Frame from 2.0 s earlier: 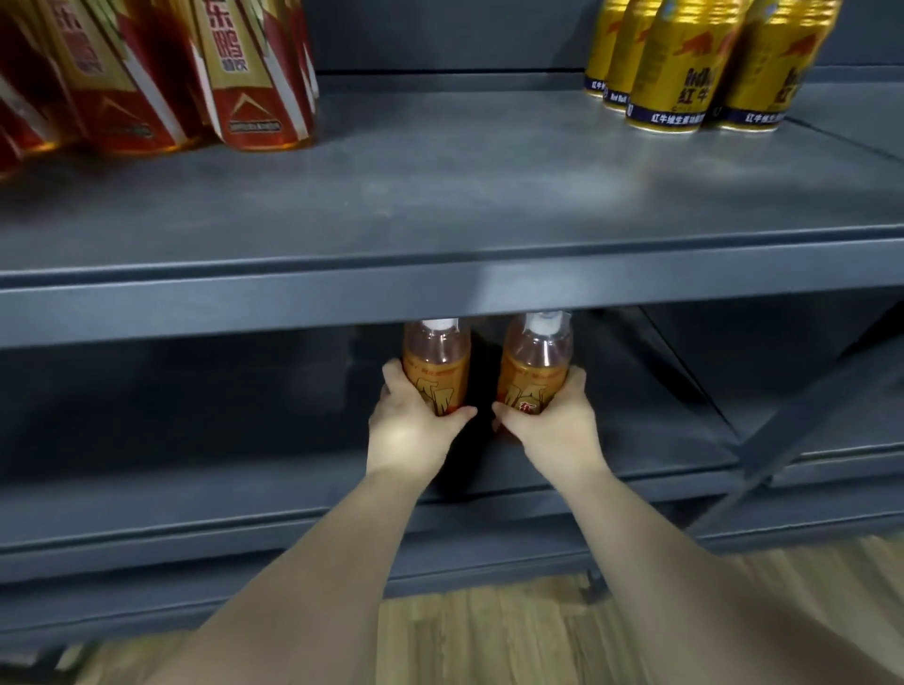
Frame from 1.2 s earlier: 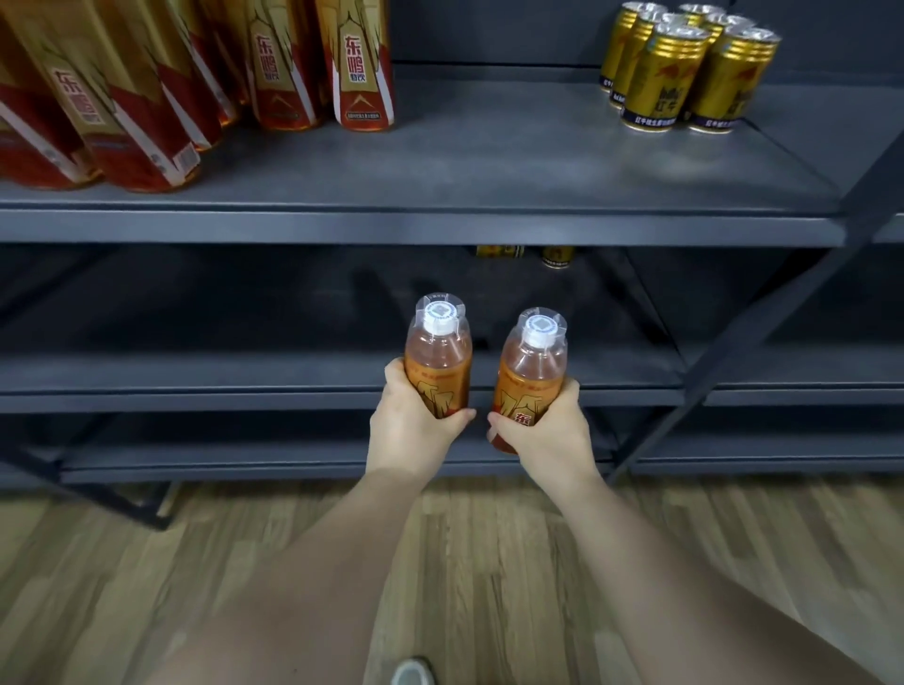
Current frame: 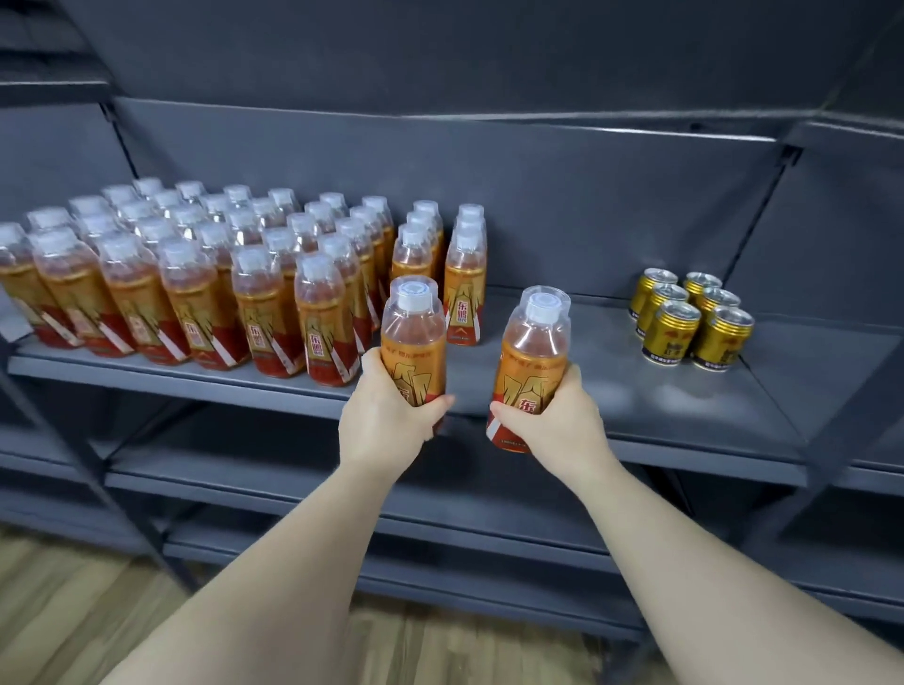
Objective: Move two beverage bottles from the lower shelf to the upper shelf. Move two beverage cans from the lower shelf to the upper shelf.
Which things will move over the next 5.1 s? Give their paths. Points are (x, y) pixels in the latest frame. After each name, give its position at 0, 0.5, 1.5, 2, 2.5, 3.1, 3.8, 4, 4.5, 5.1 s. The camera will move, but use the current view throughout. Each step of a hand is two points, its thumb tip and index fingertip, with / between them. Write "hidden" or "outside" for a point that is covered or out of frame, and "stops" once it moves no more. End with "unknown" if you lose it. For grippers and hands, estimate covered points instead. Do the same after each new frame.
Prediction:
orange drink bottle with clear cap: (414, 353) (401, 316) (406, 306) (406, 306) (407, 306) (400, 305) stops
orange drink bottle with clear cap: (531, 367) (484, 320) (466, 309) (468, 310) (467, 309) (458, 308) stops
left hand: (453, 392)/(398, 357) (428, 339)/(377, 309) (431, 327)/(388, 306) (433, 328)/(387, 304) (433, 334)/(385, 299) (441, 361)/(408, 328) (547, 508)/(522, 453) (557, 523)/(533, 467) (544, 512)/(529, 467) (538, 480)/(526, 445)
right hand: (489, 401)/(536, 370) (449, 342)/(491, 322) (436, 335)/(478, 309) (438, 338)/(478, 312) (431, 339)/(476, 316) (469, 360)/(500, 333) (563, 505)/(581, 468) (590, 523)/(612, 485) (588, 514)/(613, 484) (566, 486)/(585, 463)

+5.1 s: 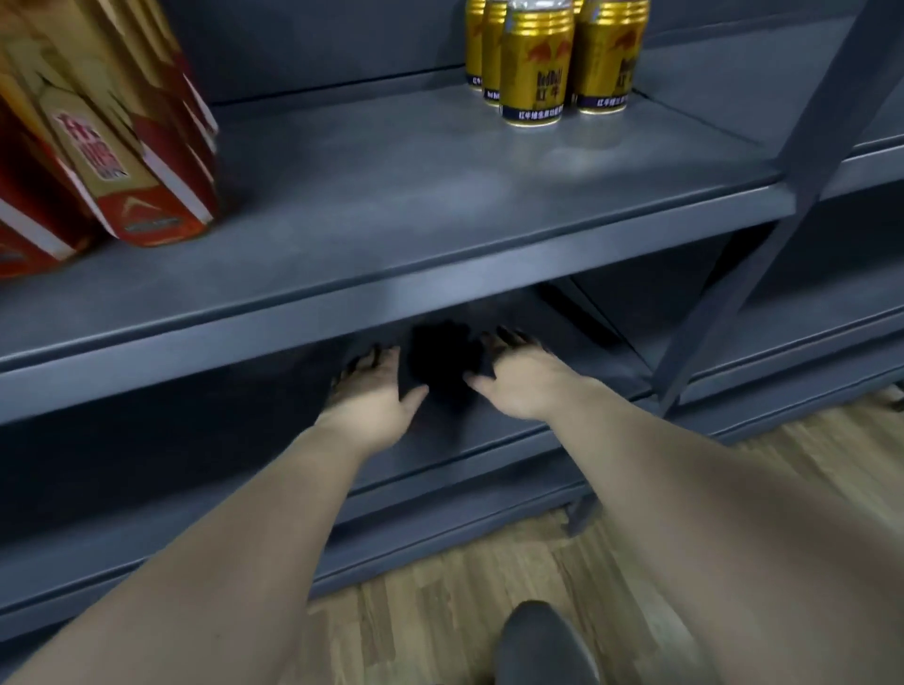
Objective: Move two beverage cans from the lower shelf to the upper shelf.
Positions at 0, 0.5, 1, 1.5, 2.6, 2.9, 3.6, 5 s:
gold Red Bull can: hidden (422, 281) (422, 281) (429, 278) (382, 325) (390, 358) (412, 438) (527, 60)
gold Red Bull can: hidden (478, 265) (478, 265) (476, 261) (441, 307) (450, 340) (509, 426) outside
left hand: (422, 381)/(391, 339) (423, 323)/(392, 296) (436, 296)/(424, 254) (429, 285)/(421, 249) (400, 314)/(381, 291) (408, 347)/(394, 326) (444, 448)/(388, 394) (581, 30)/outside
right hand: (465, 371)/(481, 329) (461, 310)/(477, 285) (475, 276)/(513, 247) (461, 270)/(497, 241) (424, 317)/(448, 286) (432, 359)/(453, 319) (485, 469)/(521, 393) (660, 97)/(715, 15)

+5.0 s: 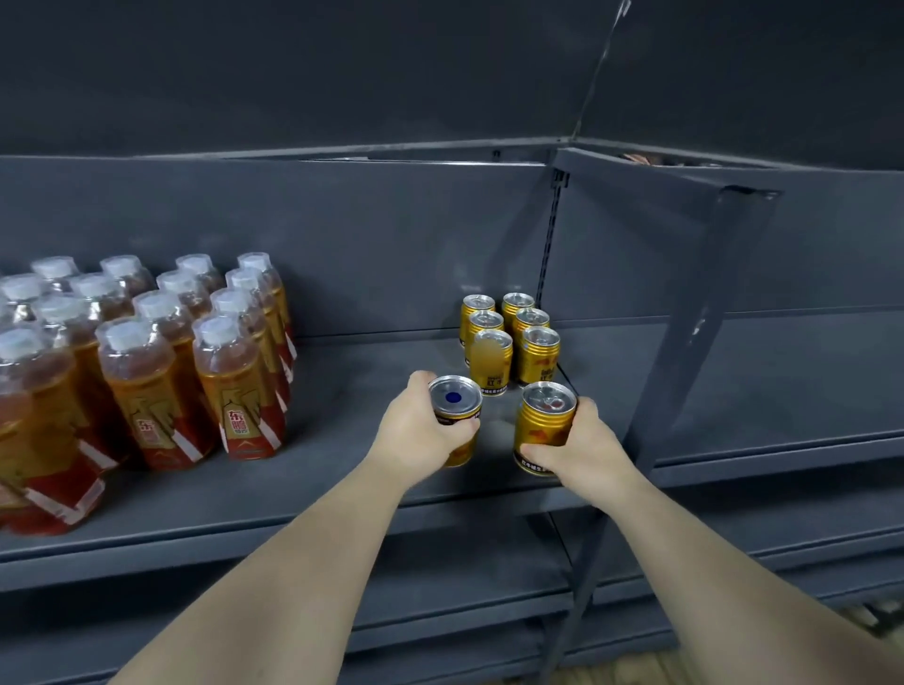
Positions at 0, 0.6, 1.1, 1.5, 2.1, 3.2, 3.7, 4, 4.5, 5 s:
gold Red Bull can: (455, 419) (457, 396) (460, 395) (465, 390) (471, 399) (467, 403) (460, 395) (460, 402) (460, 401) (486, 389)
gold Red Bull can: (544, 428) (519, 400) (525, 400) (524, 400) (525, 399) (525, 400) (525, 400) (525, 399) (526, 399) (552, 388)
left hand: (477, 419)/(444, 380) (479, 397)/(451, 368) (478, 407)/(455, 369) (484, 402)/(452, 344) (481, 406)/(468, 365) (475, 416)/(466, 354) (479, 399)/(445, 353) (476, 416)/(443, 367) (483, 416)/(441, 374) (510, 399)/(473, 363)
right hand: (518, 449)/(556, 405) (499, 416)/(531, 379) (503, 423)/(535, 383) (505, 422)/(535, 386) (505, 423)/(534, 388) (505, 425)/(534, 388) (505, 425)/(535, 387) (504, 426)/(534, 388) (499, 422)/(539, 384) (530, 405)/(566, 375)

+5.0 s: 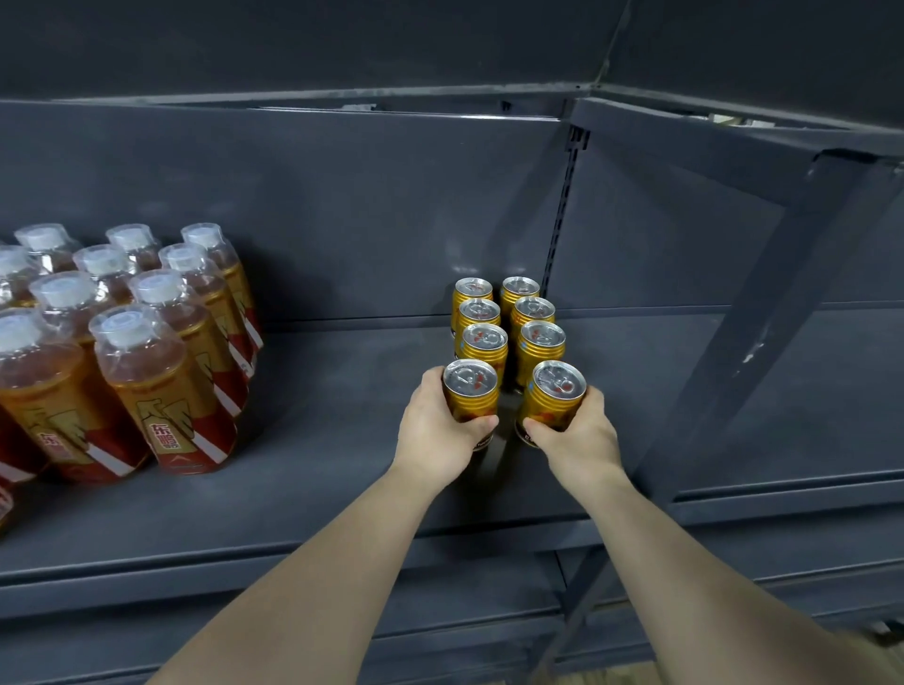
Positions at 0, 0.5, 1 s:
gold Red Bull can: (470, 400) (491, 393) (490, 391)
left hand: (499, 415)/(457, 366) (516, 408)/(478, 360) (513, 408)/(474, 359)

